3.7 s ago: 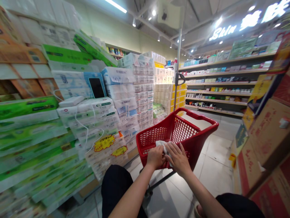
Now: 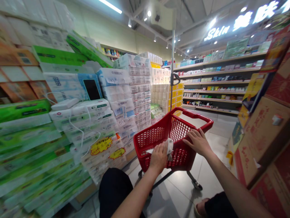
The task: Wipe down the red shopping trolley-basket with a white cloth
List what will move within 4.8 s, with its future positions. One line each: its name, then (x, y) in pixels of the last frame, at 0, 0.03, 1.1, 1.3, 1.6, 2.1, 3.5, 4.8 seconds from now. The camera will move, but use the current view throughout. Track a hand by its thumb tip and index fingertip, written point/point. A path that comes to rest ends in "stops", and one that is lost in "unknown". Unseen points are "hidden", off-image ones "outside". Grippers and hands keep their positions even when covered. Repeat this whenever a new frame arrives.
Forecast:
red shopping trolley: (171, 140) (171, 140) (169, 142) (170, 143) (170, 143) (170, 142) (171, 142) (181, 140)
white cloth: (165, 148) (165, 148) (150, 151) (164, 145) (162, 147) (149, 151) (159, 150) (157, 156)
left hand: (166, 155)/(168, 142) (167, 155)/(168, 142) (155, 152)/(159, 144) (172, 147)/(173, 139) (166, 152)/(171, 143) (156, 153)/(158, 144) (162, 154)/(167, 144) (157, 162)/(159, 150)
right hand: (184, 139)/(185, 135) (183, 141)/(185, 136) (173, 146)/(176, 139) (176, 144)/(177, 140) (175, 147)/(177, 141) (173, 147)/(177, 140) (176, 148)/(178, 140) (170, 155)/(170, 147)

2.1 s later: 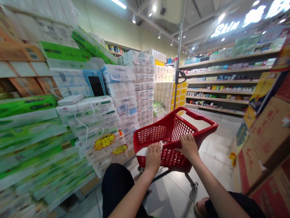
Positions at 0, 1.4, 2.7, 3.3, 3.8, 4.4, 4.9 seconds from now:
red shopping trolley: (173, 141) (174, 141) (184, 139) stops
white cloth: (151, 149) (162, 148) (159, 154) (161, 157) (165, 150) (160, 159) (163, 157)
left hand: (159, 151)/(161, 142) (165, 152)/(169, 142) (159, 159)/(161, 148) (159, 160)/(162, 150) (171, 152)/(171, 146) (158, 160)/(161, 152) (163, 161)/(165, 153)
right hand: (176, 146)/(180, 139) (179, 147)/(181, 139) (173, 154)/(172, 145) (175, 154)/(173, 146) (175, 154)/(173, 148) (177, 154)/(174, 148) (169, 162)/(167, 156)

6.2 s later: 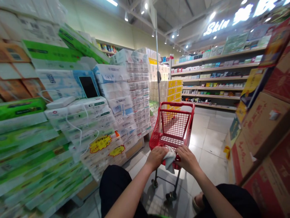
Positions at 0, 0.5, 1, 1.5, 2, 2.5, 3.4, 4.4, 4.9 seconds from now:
red shopping trolley: (173, 133) (170, 134) (170, 134) (171, 134) (174, 134) (175, 134) (175, 134) (178, 137) (174, 139)
white cloth: (169, 158) (160, 151) (165, 153) (156, 148) (168, 152) (163, 150) (158, 148) (165, 152) (161, 146)
left hand: (164, 156)/(169, 152) (161, 157)/(163, 147) (168, 162)/(172, 152) (157, 151)/(160, 145) (168, 157)/(171, 151) (166, 154)/(168, 150) (159, 152)/(161, 145) (163, 157)/(168, 151) (159, 150)/(163, 145)
right hand: (176, 159)/(176, 155) (172, 157)/(174, 156) (173, 157)/(174, 157) (171, 158)/(175, 158) (174, 157)/(176, 157) (175, 157)/(178, 157) (179, 158)/(182, 155) (174, 162)/(177, 161) (173, 165)/(176, 164)

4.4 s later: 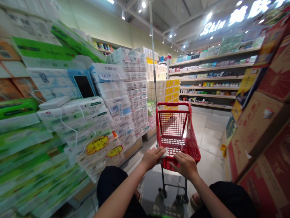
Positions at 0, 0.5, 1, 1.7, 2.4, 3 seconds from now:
red shopping trolley: (176, 136) (172, 138) (170, 135) (166, 136) stops
white cloth: (164, 152) (159, 146) (166, 147) (171, 147) (176, 153) (159, 137)
left hand: (162, 157)/(166, 150) (158, 150)/(161, 144) (164, 151)/(167, 145) (167, 152)/(171, 145) (181, 162)/(183, 153) (157, 142)/(161, 135)
right hand: (172, 161)/(175, 160) (171, 165)/(175, 163) (169, 162)/(171, 157) (177, 158)/(183, 161) (185, 157)/(185, 160) (180, 159)/(186, 162)

